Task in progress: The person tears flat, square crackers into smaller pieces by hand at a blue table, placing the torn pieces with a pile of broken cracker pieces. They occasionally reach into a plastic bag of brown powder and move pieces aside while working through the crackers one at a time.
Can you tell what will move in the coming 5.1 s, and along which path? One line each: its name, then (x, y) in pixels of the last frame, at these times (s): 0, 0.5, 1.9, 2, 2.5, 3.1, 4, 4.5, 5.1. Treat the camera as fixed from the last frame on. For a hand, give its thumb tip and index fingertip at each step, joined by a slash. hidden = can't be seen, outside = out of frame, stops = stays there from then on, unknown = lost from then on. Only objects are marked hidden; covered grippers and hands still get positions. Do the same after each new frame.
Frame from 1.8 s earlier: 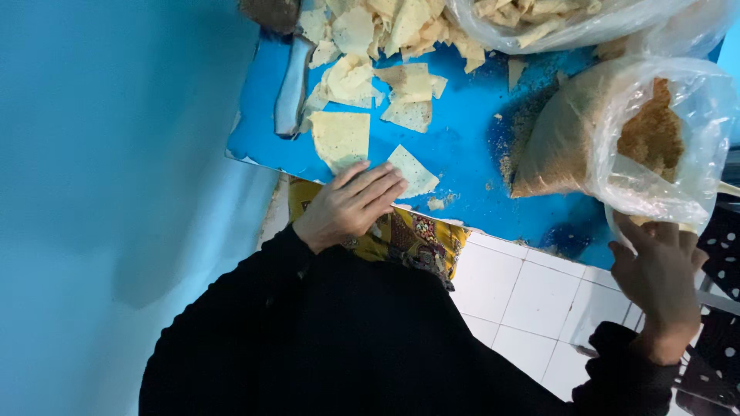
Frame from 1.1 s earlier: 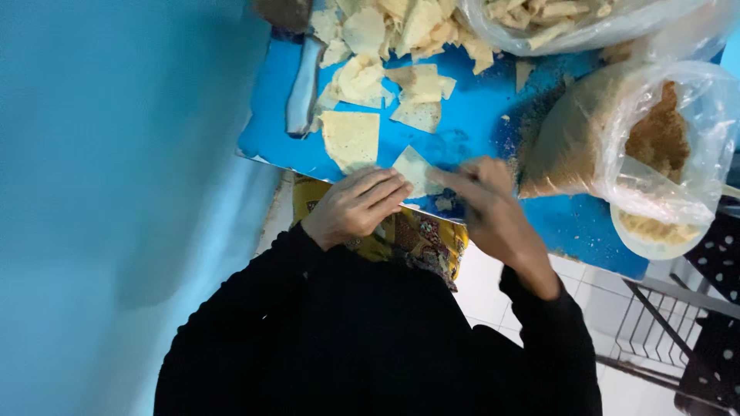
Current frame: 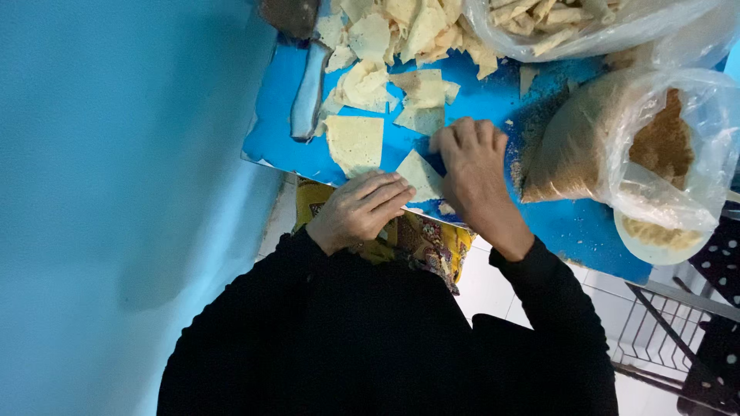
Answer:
small triangular pastry wrapper: (421, 177) (422, 181) (403, 173) (409, 170) (416, 178) (422, 176) (412, 167) (412, 161) (415, 159)
left hand: (404, 210)/(412, 190) (402, 214)/(410, 194) (394, 192)/(380, 183) (393, 189)/(381, 183) (397, 193)/(391, 186) (396, 206)/(409, 191) (404, 192)/(409, 183) (403, 185)/(408, 170) (402, 187)/(401, 161)
right hand: (444, 162)/(434, 145) (482, 192)/(465, 172) (415, 186)/(414, 171) (417, 197)/(407, 180) (447, 187)/(448, 165) (448, 187)/(447, 161) (424, 189)/(420, 163) (427, 184)/(423, 150) (435, 182)/(427, 150)

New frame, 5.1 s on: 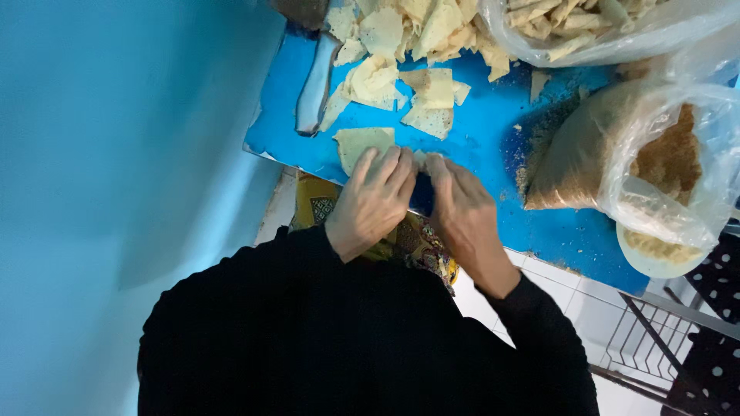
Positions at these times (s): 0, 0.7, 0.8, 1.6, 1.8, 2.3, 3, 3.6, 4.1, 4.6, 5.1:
pale fan-shaped pastry wrapper: (362, 146) (367, 162) (368, 166) (425, 168) (452, 163) (448, 187) (446, 195) (443, 192) (427, 194) (432, 198) (441, 202)
left hand: (406, 189)/(406, 163) (357, 146)/(352, 134) (359, 145)/(353, 138) (420, 193)/(416, 148) (398, 174)/(400, 147) (416, 219)/(419, 193) (410, 222)/(413, 199) (412, 215)/(416, 204) (406, 216)/(405, 209) (403, 212)/(405, 207) (406, 219)/(409, 207)
right hand: (440, 186)/(434, 153) (543, 97)/(564, 53) (542, 109)/(579, 52) (435, 169)/(468, 126) (466, 161)/(501, 119) (573, 226)/(593, 218) (650, 279)/(640, 248) (602, 287)/(615, 265) (451, 188)/(427, 157) (481, 229)/(456, 206) (644, 187)/(648, 167)

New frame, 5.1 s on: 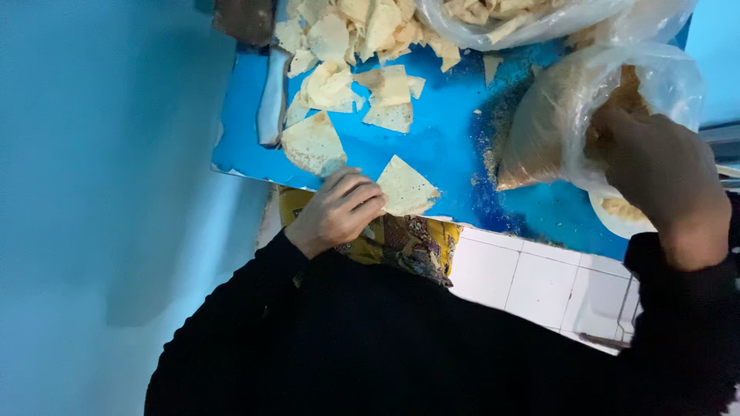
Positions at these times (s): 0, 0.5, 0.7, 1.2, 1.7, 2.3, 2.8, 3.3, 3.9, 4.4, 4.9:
pale fan-shaped pastry wrapper: (406, 188) (406, 189) (403, 189) (401, 190) (406, 189) (401, 184) (397, 178) (402, 175) (400, 172) (401, 167) hidden
left hand: (383, 213)/(384, 201) (380, 209)/(380, 204) (383, 211)/(382, 205) (375, 210)/(379, 205) (390, 217)/(396, 206) (389, 204)/(396, 200) (390, 207)/(395, 195) (395, 187)/(393, 188) (388, 192)/(390, 181) (385, 193)/(386, 177) (394, 191)/(382, 156)
right hand: (608, 149)/(608, 129) (601, 147)/(615, 127) (433, 196)/(432, 175) (430, 194)/(432, 178) (432, 198)/(433, 172) (414, 218)/(410, 175) (415, 196)/(397, 169) (417, 189)/(409, 152) (414, 193)/(408, 171) (419, 199)/(406, 159) (415, 190)/(403, 151)

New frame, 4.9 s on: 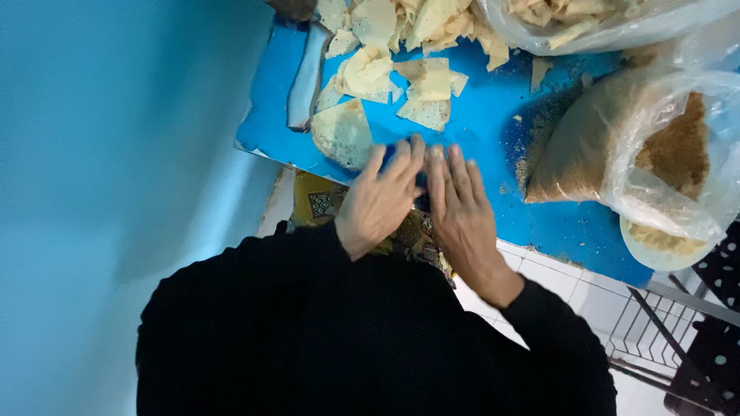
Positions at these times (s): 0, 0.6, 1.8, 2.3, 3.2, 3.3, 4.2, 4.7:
brown-speckled pastry wrapper: (342, 132) (395, 153) (437, 156) (437, 162) (430, 179) stops
left hand: (419, 191)/(411, 153) (397, 184)/(411, 169) (415, 156)/(414, 148) (420, 186)/(424, 176) (400, 196)/(413, 193) stops
right hand: (441, 192)/(435, 151) (619, 80)/(658, 43) (621, 260)/(635, 243) (561, 263)/(580, 242) (456, 170)/(440, 142) (439, 180)/(418, 149) (446, 159)/(438, 152) (489, 156)/(464, 135)

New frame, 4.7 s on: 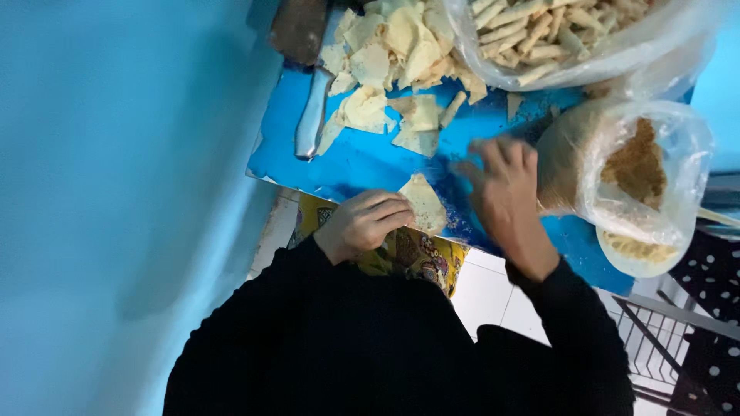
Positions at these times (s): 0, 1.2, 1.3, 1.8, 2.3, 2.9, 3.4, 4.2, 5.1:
left hand: (397, 221)/(409, 217) (396, 221)/(405, 217) (396, 221)/(405, 218) (395, 221)/(406, 218) (400, 222)/(410, 217) (399, 225)/(405, 221) (399, 229)/(402, 225) (408, 238)/(417, 229) (407, 219)/(408, 209)
right hand: (476, 181)/(454, 162) (663, 128)/(690, 109) (640, 143)/(665, 133) (593, 163)/(595, 154) (593, 167)/(598, 152) (445, 213)/(455, 198) (445, 219)/(452, 205) (440, 223)/(439, 207) (437, 229)/(428, 204)

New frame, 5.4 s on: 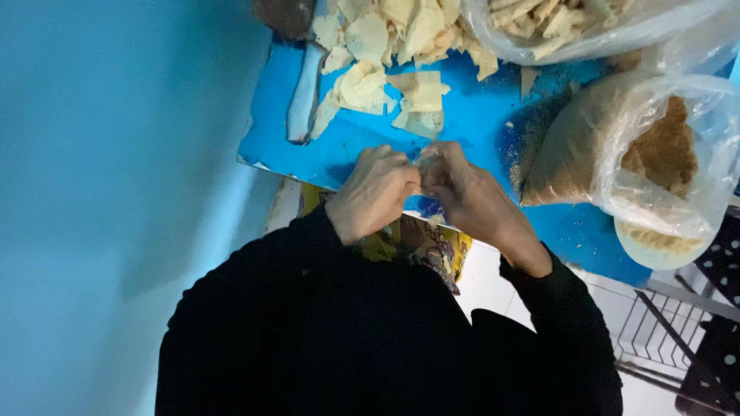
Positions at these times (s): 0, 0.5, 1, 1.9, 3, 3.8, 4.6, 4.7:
brown-speckled pastry wrapper: (422, 171) (421, 171) (419, 174) (419, 181) (418, 161) (419, 154) (414, 160) (416, 165)
left hand: (415, 193)/(410, 190) (402, 198)/(408, 185) (403, 198)/(410, 183) (407, 198)/(400, 194) (403, 184)/(413, 163) (400, 157)/(405, 137) (408, 166)/(405, 160) (408, 174)/(407, 163)
right hand: (433, 191)/(430, 155) (442, 200)/(433, 179) (433, 199)/(435, 170) (437, 209)/(435, 181) (426, 215)/(437, 152) (455, 162)/(455, 110) (426, 161)/(438, 112) (431, 159)/(443, 108)

